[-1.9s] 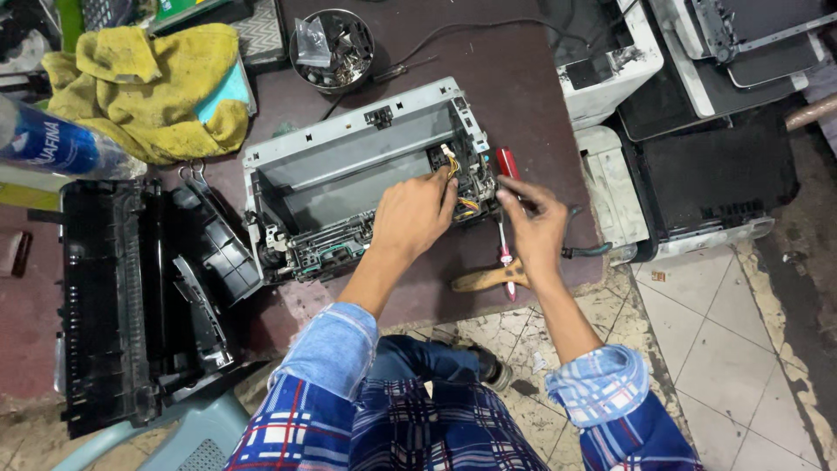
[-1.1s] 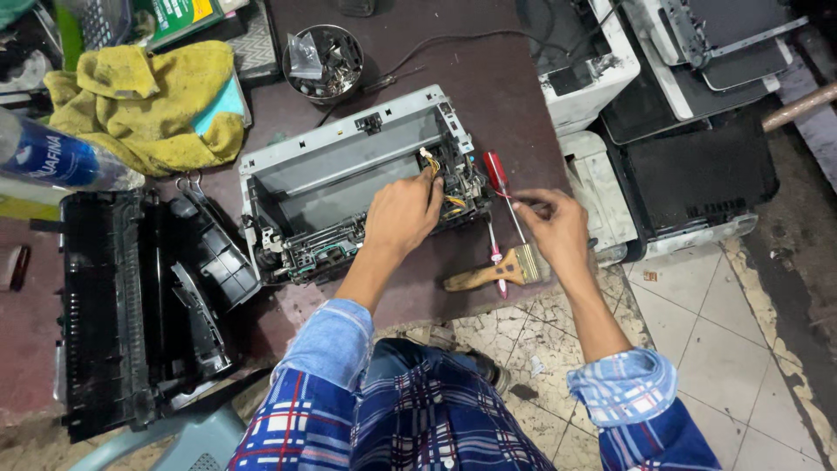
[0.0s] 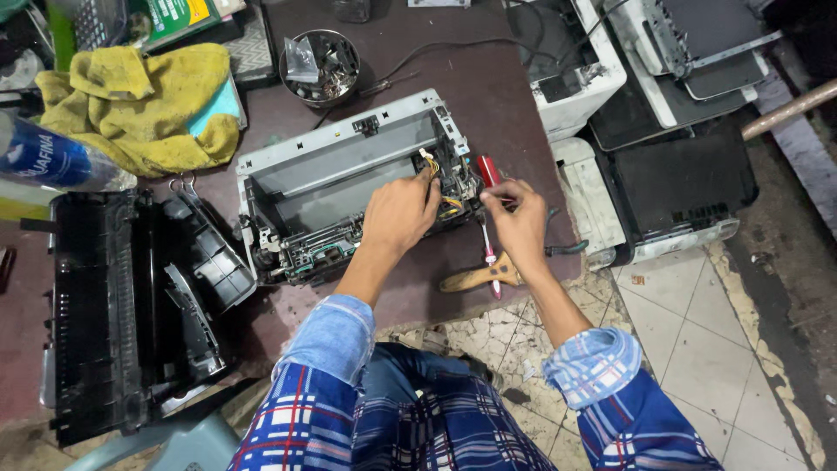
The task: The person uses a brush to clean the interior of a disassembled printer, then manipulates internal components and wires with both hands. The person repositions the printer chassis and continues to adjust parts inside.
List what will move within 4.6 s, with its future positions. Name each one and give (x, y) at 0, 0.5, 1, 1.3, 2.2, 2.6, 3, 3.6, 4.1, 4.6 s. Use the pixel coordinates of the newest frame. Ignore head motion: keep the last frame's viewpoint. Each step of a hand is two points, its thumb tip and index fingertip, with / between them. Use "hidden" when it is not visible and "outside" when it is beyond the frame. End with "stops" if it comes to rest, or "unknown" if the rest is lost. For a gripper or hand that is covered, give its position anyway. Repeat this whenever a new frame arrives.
printer chassis with orange circuit board: (358, 190) (363, 182) (417, 121) (372, 190) (360, 200) (360, 200) (358, 203) (401, 217) (397, 235) (309, 245)
yellow wire bundle with white connectors: (432, 166) (470, 205) (506, 241) (525, 259) (458, 290) (458, 290) (458, 290) (458, 290) (458, 290) (227, 245)
left hand: (437, 182)/(428, 178) (433, 188)/(416, 196) (462, 176)/(443, 152) (440, 213)/(420, 177) (450, 239)/(434, 172) (457, 231)/(443, 183) (457, 252)/(432, 203) (341, 295)/(308, 212) (318, 249)/(234, 182) (307, 245)/(215, 173)
right hand: (483, 195)/(487, 190) (500, 196)/(503, 202) (548, 237)/(558, 232) (487, 238)/(494, 226) (518, 202)/(512, 188) (509, 196)/(501, 183) (535, 188)/(530, 174) (503, 169)/(504, 139) (486, 217)/(520, 167) (259, 212)/(249, 188)

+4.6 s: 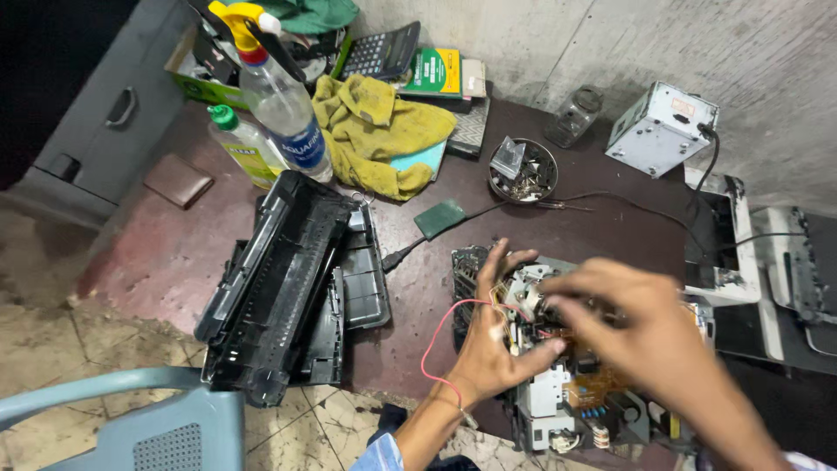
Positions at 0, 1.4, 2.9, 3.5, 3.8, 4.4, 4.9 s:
printer chassis with orange circuit board: (575, 353) (566, 330) (549, 322) (553, 320) (551, 318) (561, 315) (573, 308)
yellow wire bundle with white connectors: (498, 311) (483, 283) (564, 283) (548, 280) (556, 284) (541, 291) (548, 293)
red wire with metal terminal: (429, 343) (541, 208) (425, 265) (424, 271) (422, 265) (429, 252) (423, 257)
left hand: (561, 347)/(497, 243) (507, 247)/(541, 214) (521, 269)/(524, 261) (514, 283)/(524, 274) (530, 291)/(526, 276) (524, 281)/(520, 276) (525, 299)/(538, 279)
right hand: (553, 306)/(548, 281) (549, 228)/(561, 204) (557, 294)/(565, 265) (608, 311)/(576, 265) (587, 294)/(562, 276) (555, 313)/(553, 292) (569, 321)/(564, 292)

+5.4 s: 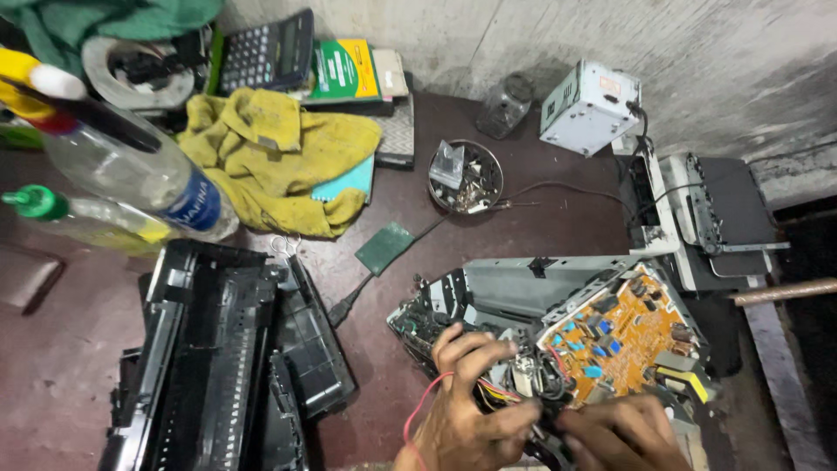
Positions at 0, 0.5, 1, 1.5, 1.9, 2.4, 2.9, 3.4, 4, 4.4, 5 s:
printer chassis with orange circuit board: (556, 347) (576, 361) (596, 368) (592, 372) (593, 382) (607, 378) (605, 380) (580, 383) (568, 390) (553, 389) (551, 386)
yellow wire bundle with white connectors: (504, 395) (564, 414) (553, 398) (547, 401) (557, 398) (550, 398) (551, 386) (561, 373) (569, 372) (578, 377) (585, 371)
left hand: (530, 424)/(537, 408) (553, 426)/(552, 380) (542, 406)/(537, 396) (549, 417)/(543, 388) (559, 425)/(555, 385) (554, 408)/(552, 396) (551, 403)/(547, 393) (561, 399)/(551, 389) (565, 399)/(554, 380) (574, 415)/(561, 392) (573, 410)/(561, 386)
right hand: (570, 434)/(568, 418) (584, 438)/(588, 390) (582, 427)/(587, 401) (571, 415)/(589, 386) (579, 406)/(592, 379) (568, 407)/(575, 388) (580, 422)/(576, 379) (579, 396)/(587, 337) (583, 401)/(587, 315) (595, 410)/(602, 319) (592, 403)/(604, 319)

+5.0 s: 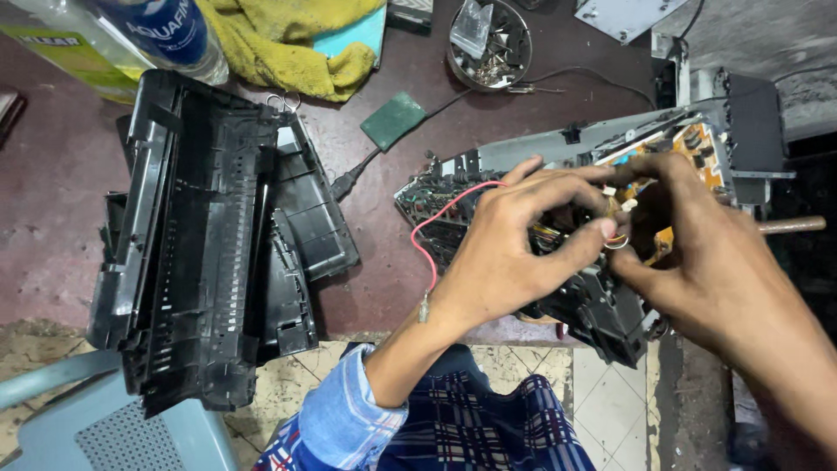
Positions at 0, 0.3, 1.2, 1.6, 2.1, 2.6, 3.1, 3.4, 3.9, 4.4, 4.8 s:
printer chassis with orange circuit board: (575, 229) (571, 234) (624, 216) (633, 211) (643, 210) (647, 208) (649, 207) (648, 208) (639, 210) (639, 218) (650, 218)
yellow wire bundle with white connectors: (617, 212) (624, 211) (602, 211) (596, 214) (593, 216) (593, 216) (596, 217) (600, 218) (596, 226) stops
left hand: (605, 236)/(592, 220) (612, 237)/(604, 224) (596, 232)/(591, 217) (596, 233)/(593, 220) (596, 234)/(590, 222) (593, 235)/(588, 225) (595, 234)/(589, 224) (598, 235)/(591, 228) (594, 240)/(591, 233) (591, 241)/(588, 234) (593, 249)/(589, 241)
right hand: (613, 254)/(643, 167) (626, 250)/(648, 167) (627, 280)/(626, 245) (607, 299)/(606, 251) (617, 293)/(616, 250) (611, 305)/(606, 253) (605, 315)/(615, 259) (586, 324)/(609, 251) (589, 332)/(614, 253) (584, 338)/(608, 267) (567, 334)/(614, 239)

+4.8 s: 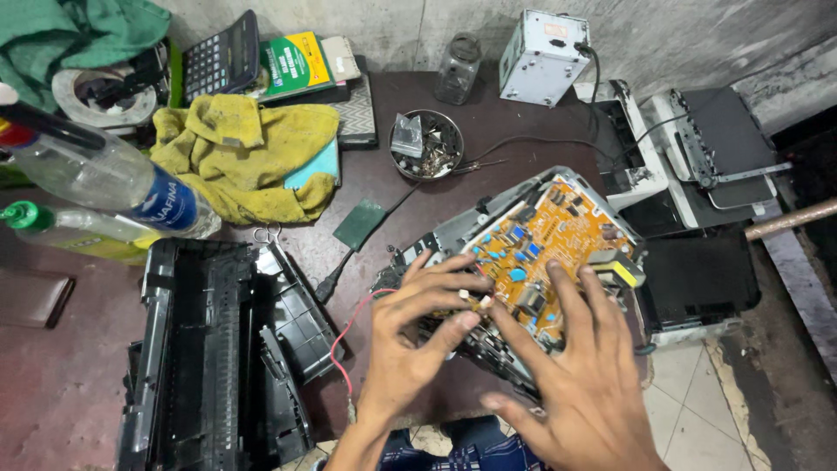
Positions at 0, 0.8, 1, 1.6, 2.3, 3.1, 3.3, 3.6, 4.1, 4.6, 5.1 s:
printer chassis with orange circuit board: (521, 281) (542, 272) (543, 265) (538, 251) (506, 272) (486, 270) (482, 274) (481, 276) (472, 278) (471, 281) (483, 272)
yellow wire bundle with white connectors: (476, 304) (498, 288) (498, 279) (469, 276) (470, 298) (474, 295) (475, 294) (472, 293) stops
left hand: (479, 320)/(479, 312) (488, 301)/(490, 282) (492, 298)/(487, 277) (453, 264)/(457, 258) (453, 288)/(455, 280) (455, 286)/(458, 283) (457, 286)/(459, 283) (454, 287)/(459, 284) (451, 286)/(456, 284) (451, 287)/(457, 286) (443, 287)/(454, 279)
right hand: (485, 397)/(496, 306) (517, 305)/(516, 283) (514, 297)/(516, 276) (495, 292)/(498, 274) (554, 326)/(516, 301) (520, 297)/(525, 270) (505, 304)/(512, 265) (507, 303)/(509, 282) (499, 302)/(497, 282) stops

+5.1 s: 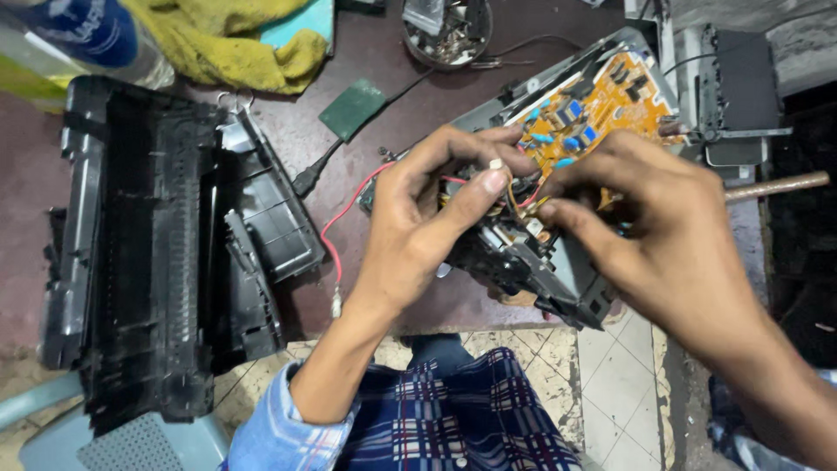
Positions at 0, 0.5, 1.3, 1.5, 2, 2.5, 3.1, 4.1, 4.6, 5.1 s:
printer chassis with orange circuit board: (539, 177) (585, 161) (562, 162) (566, 161) (576, 167) (594, 166) (589, 160) (559, 164) (556, 176) (551, 168)
yellow wire bundle with white connectors: (513, 199) (509, 199) (510, 205) (514, 206) (503, 201) (476, 195) (497, 180) (498, 177) (498, 200) (486, 190)
left hand: (493, 182)/(502, 179) (495, 185)/(496, 179) (497, 188)/(501, 179) (504, 191)/(508, 182) (502, 185)/(504, 178) (471, 177)/(474, 171) (507, 197)/(479, 115) (488, 178)/(489, 168) (481, 179)/(488, 126) (465, 187)/(480, 108)
right hand: (550, 213)/(550, 191) (550, 222)/(557, 199) (543, 235)/(554, 211) (540, 237)/(549, 212) (555, 298)/(529, 214) (549, 286)/(516, 223) (545, 230)/(544, 184) (519, 200)/(523, 165) (519, 208)/(513, 185) (524, 199)/(518, 175)

